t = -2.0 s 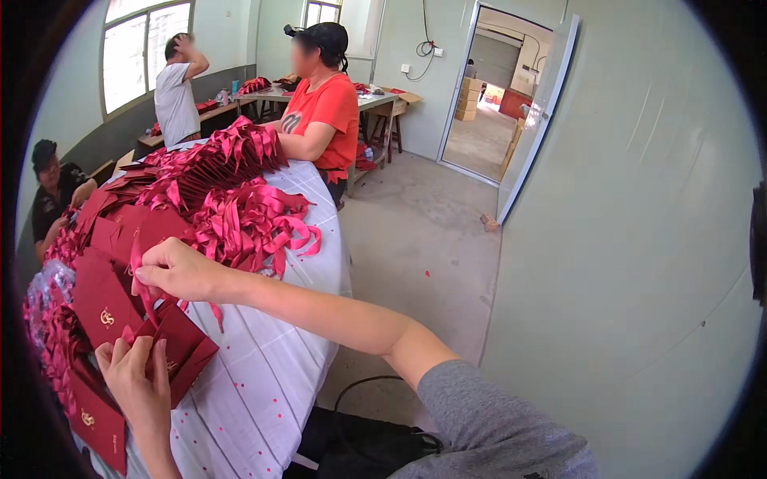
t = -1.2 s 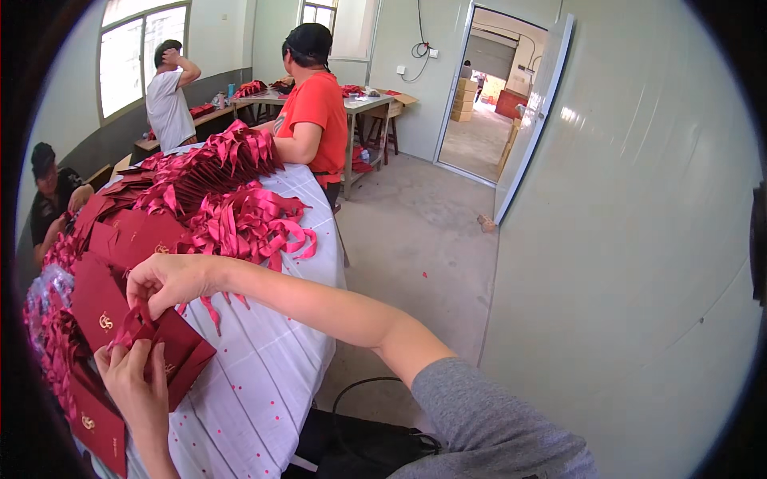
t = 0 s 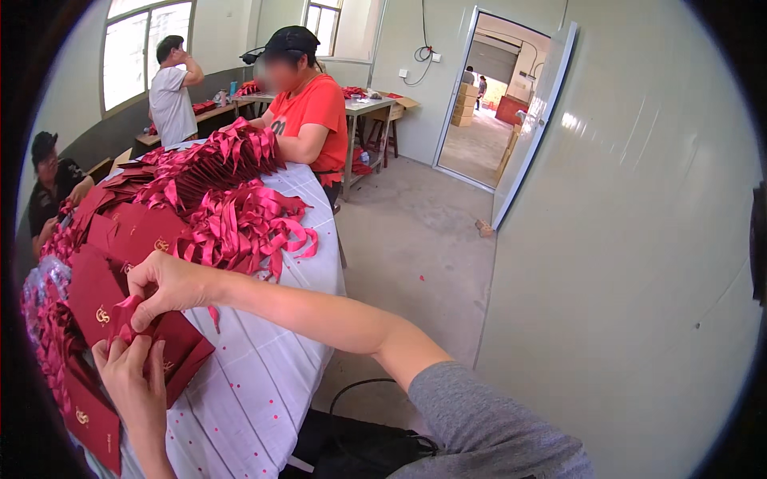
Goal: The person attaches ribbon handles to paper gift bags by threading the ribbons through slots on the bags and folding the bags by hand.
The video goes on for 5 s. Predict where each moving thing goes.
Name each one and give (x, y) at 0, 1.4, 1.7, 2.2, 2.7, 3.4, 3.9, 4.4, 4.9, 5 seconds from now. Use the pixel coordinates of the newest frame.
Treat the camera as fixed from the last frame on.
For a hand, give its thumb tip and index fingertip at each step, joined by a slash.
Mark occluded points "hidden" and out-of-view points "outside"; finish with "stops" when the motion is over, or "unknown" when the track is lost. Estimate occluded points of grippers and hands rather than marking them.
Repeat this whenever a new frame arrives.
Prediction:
red paper gift bag: (173, 353) (186, 357) (183, 371) (194, 385) (199, 389) (191, 392) (183, 391) (181, 399) (176, 408) (177, 410)
pink satin ribbon: (126, 321) (156, 330) (154, 342) (162, 353) (167, 359) (159, 365) (156, 362) (145, 376) (151, 380) (152, 381)
left hand: (151, 342)/(144, 350) (112, 366)/(107, 349) (110, 361)/(141, 373) (127, 343)/(139, 354) (134, 353)/(147, 361) (126, 352)/(138, 356) (120, 353)/(132, 353) (114, 365)/(117, 350) (114, 386)/(111, 366) (112, 386)/(110, 367)
right hand: (139, 328)/(147, 314) (143, 291)/(143, 291) (145, 296)/(151, 300) (153, 307)/(166, 314) (159, 318)/(170, 310) (166, 350)/(165, 347) (159, 342)/(150, 338) (153, 382)/(149, 372) (142, 385)/(136, 362) (146, 389)/(142, 367)

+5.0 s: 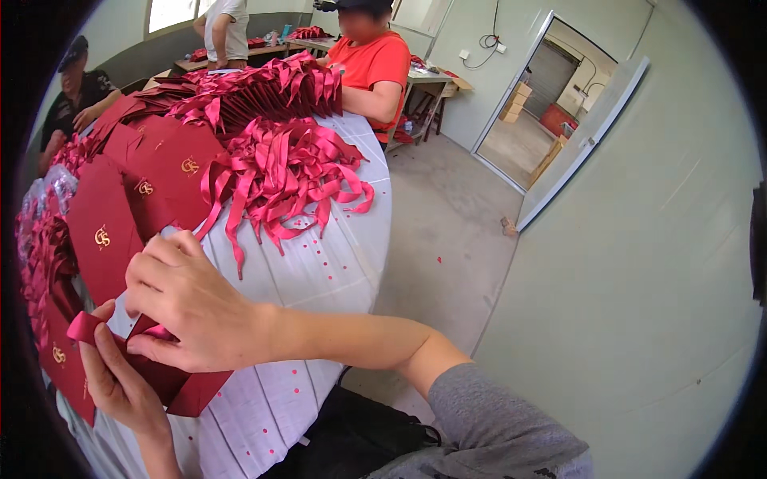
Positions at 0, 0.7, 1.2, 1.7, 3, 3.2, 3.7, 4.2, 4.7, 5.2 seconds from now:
red paper gift bag: (177, 371) (159, 375) (153, 344) (159, 347) (173, 330) (175, 328) (174, 327) (175, 335) (180, 337) (178, 343)
pink satin ribbon: (150, 331) (131, 354) (131, 328) (147, 338) (153, 294) (153, 287) (153, 288) (148, 290) (159, 288) (160, 294)
left hand: (98, 330)/(98, 305) (82, 337)/(81, 314) (75, 306)/(81, 301) (87, 308)/(88, 311) (87, 293)/(110, 267) (105, 310)/(115, 264) (113, 293)/(121, 272) (109, 287)/(119, 286) (149, 305)/(138, 291) (155, 307)/(142, 284)
right hand: (141, 342)/(141, 315) (136, 332)/(132, 316) (155, 300)/(155, 253) (156, 269)/(154, 275) (169, 219)/(162, 234) (172, 215)/(163, 233) (165, 226)/(162, 246) (167, 238)/(165, 251) (160, 237)/(165, 261) (155, 249)/(152, 253)

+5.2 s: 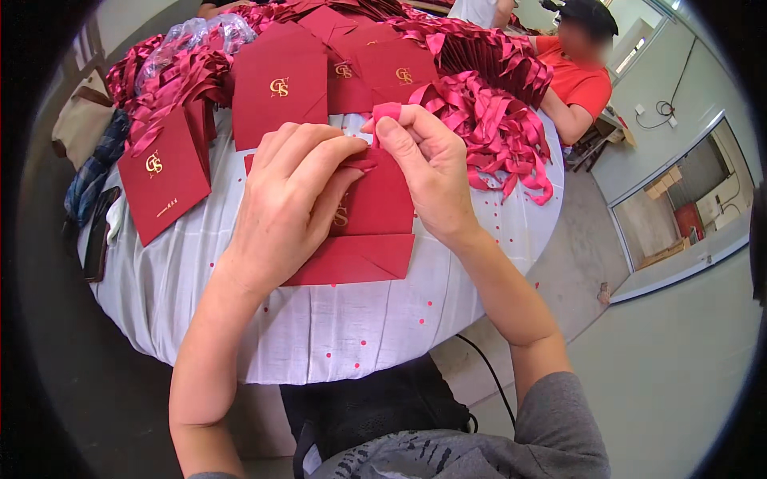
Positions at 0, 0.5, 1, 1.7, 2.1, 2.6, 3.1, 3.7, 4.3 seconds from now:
red paper gift bag: (350, 218) (350, 214) (343, 216) (339, 223) (344, 219) (351, 218) (335, 217) (336, 182) (357, 190)
pink satin ribbon: (363, 163) (364, 161) (356, 162) (339, 162) (339, 163) (341, 162) (413, 132) (431, 136) (448, 164)
left hand: (347, 171)/(356, 141) (340, 174)/(341, 155) (332, 170)/(332, 169) (301, 162)/(328, 136) (323, 182)/(337, 145) (325, 186)/(329, 127) (334, 166)/(337, 143) (337, 170)/(341, 135) (349, 181)/(366, 137)
right hand: (384, 120)/(370, 123) (394, 119)/(375, 112) (385, 124)/(368, 116) (386, 132)/(371, 118) (411, 123)/(393, 117) (440, 119)/(432, 140) (454, 115)/(417, 95) (393, 136)/(381, 136) (418, 118)/(396, 123)

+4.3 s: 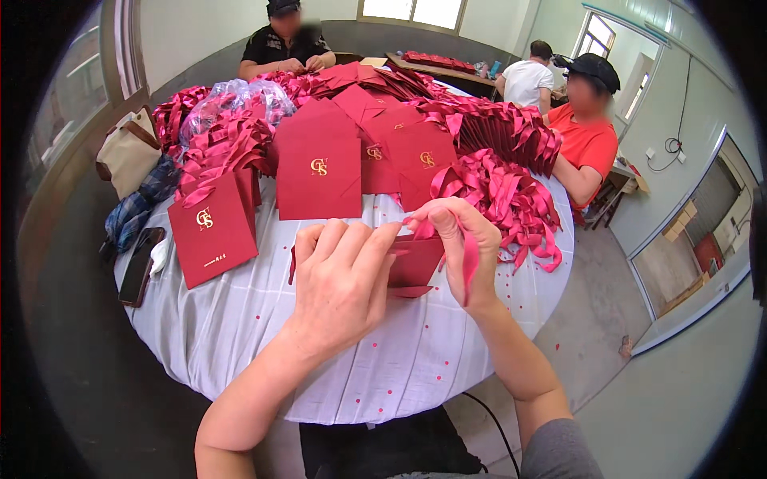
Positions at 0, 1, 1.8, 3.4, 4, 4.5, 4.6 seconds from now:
red paper gift bag: (389, 266) (378, 258) (381, 271) (365, 283) (379, 270) (363, 270) (364, 270)
pink satin ribbon: (461, 245) (386, 226) (384, 233) (371, 251) (376, 250) (368, 244) (371, 242)
left hand: (383, 258)/(398, 224) (329, 206)/(326, 218) (325, 203)/(336, 205) (283, 213)/(298, 188) (297, 192)/(293, 157) (292, 195)/(296, 180) (293, 194)/(295, 185)
right hand: (438, 209)/(421, 211) (419, 209)/(411, 212) (420, 213)/(413, 218) (398, 238)/(401, 234) (405, 241)/(406, 237) (406, 237)/(407, 236) (407, 235)/(408, 234)

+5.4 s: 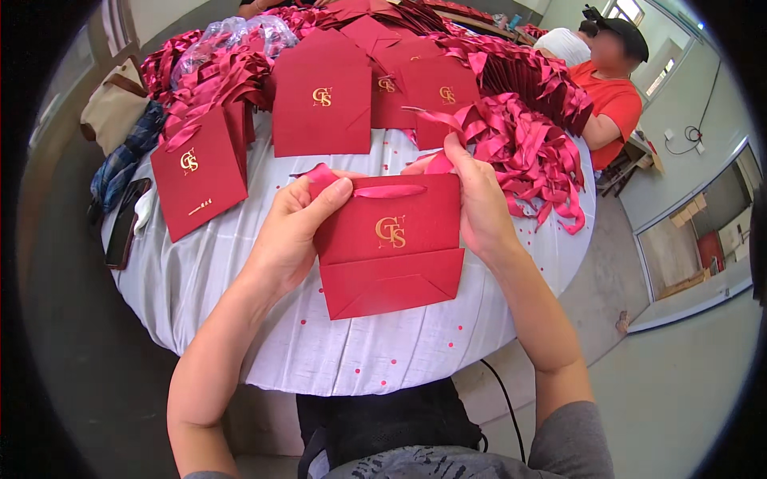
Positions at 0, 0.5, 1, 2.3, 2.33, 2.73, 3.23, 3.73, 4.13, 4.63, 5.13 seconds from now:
red paper gift bag: (389, 245) (390, 250) (388, 256) (393, 266) (393, 266) (394, 277) (379, 259) (385, 264) (383, 256) (395, 263) (395, 262)
pink satin ribbon: (388, 190) (389, 195) (378, 197) (385, 210) (384, 209) (393, 220) (375, 199) (389, 203) (382, 200) (391, 209) (382, 216)
left hand: (348, 178)/(364, 181) (347, 179)/(364, 185) (362, 196)/(370, 186) (368, 213)/(368, 204) (368, 212)/(368, 203) (373, 211)/(374, 208) (351, 197)/(349, 194) (365, 200)/(361, 196) (358, 194)/(356, 191) (382, 214)/(378, 197) (387, 232)/(381, 193)
right hand: (456, 134)/(413, 168) (457, 134)/(432, 169) (400, 205)/(406, 192) (400, 201)/(397, 200) (401, 199)/(397, 197) (398, 200)/(388, 192) (405, 196)/(411, 189) (416, 195)/(417, 198) (416, 196)/(419, 186) (413, 205)/(415, 197) (386, 214)/(394, 216)

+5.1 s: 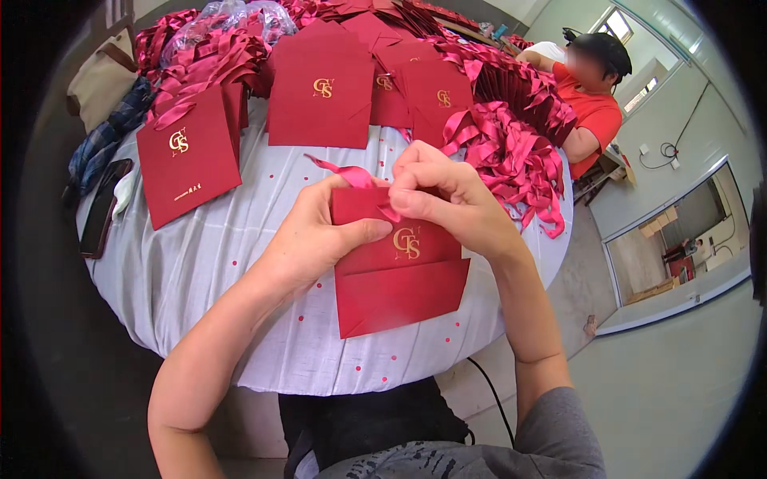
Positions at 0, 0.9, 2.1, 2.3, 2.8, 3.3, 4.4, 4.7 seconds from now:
red paper gift bag: (399, 257) (402, 264) (394, 283) (392, 275) (407, 285) (410, 273) (387, 269) (391, 267)
pink satin ribbon: (387, 211) (411, 219) (401, 233) (398, 225) (411, 241) (411, 225) (389, 215) (387, 214)
left hand: (393, 227)/(384, 188) (393, 216)/(385, 197) (380, 231)/(352, 160) (380, 222)/(342, 155) (395, 239)/(374, 194) (394, 230)/(394, 216) (364, 207)/(368, 206) (367, 207)/(370, 205)
right hand: (394, 208)/(401, 211) (394, 190)/(403, 186) (352, 198)/(375, 187) (361, 182)/(378, 181) (346, 181)/(341, 191) (361, 175)/(358, 185) (426, 194)/(417, 202) (425, 195)/(416, 201)

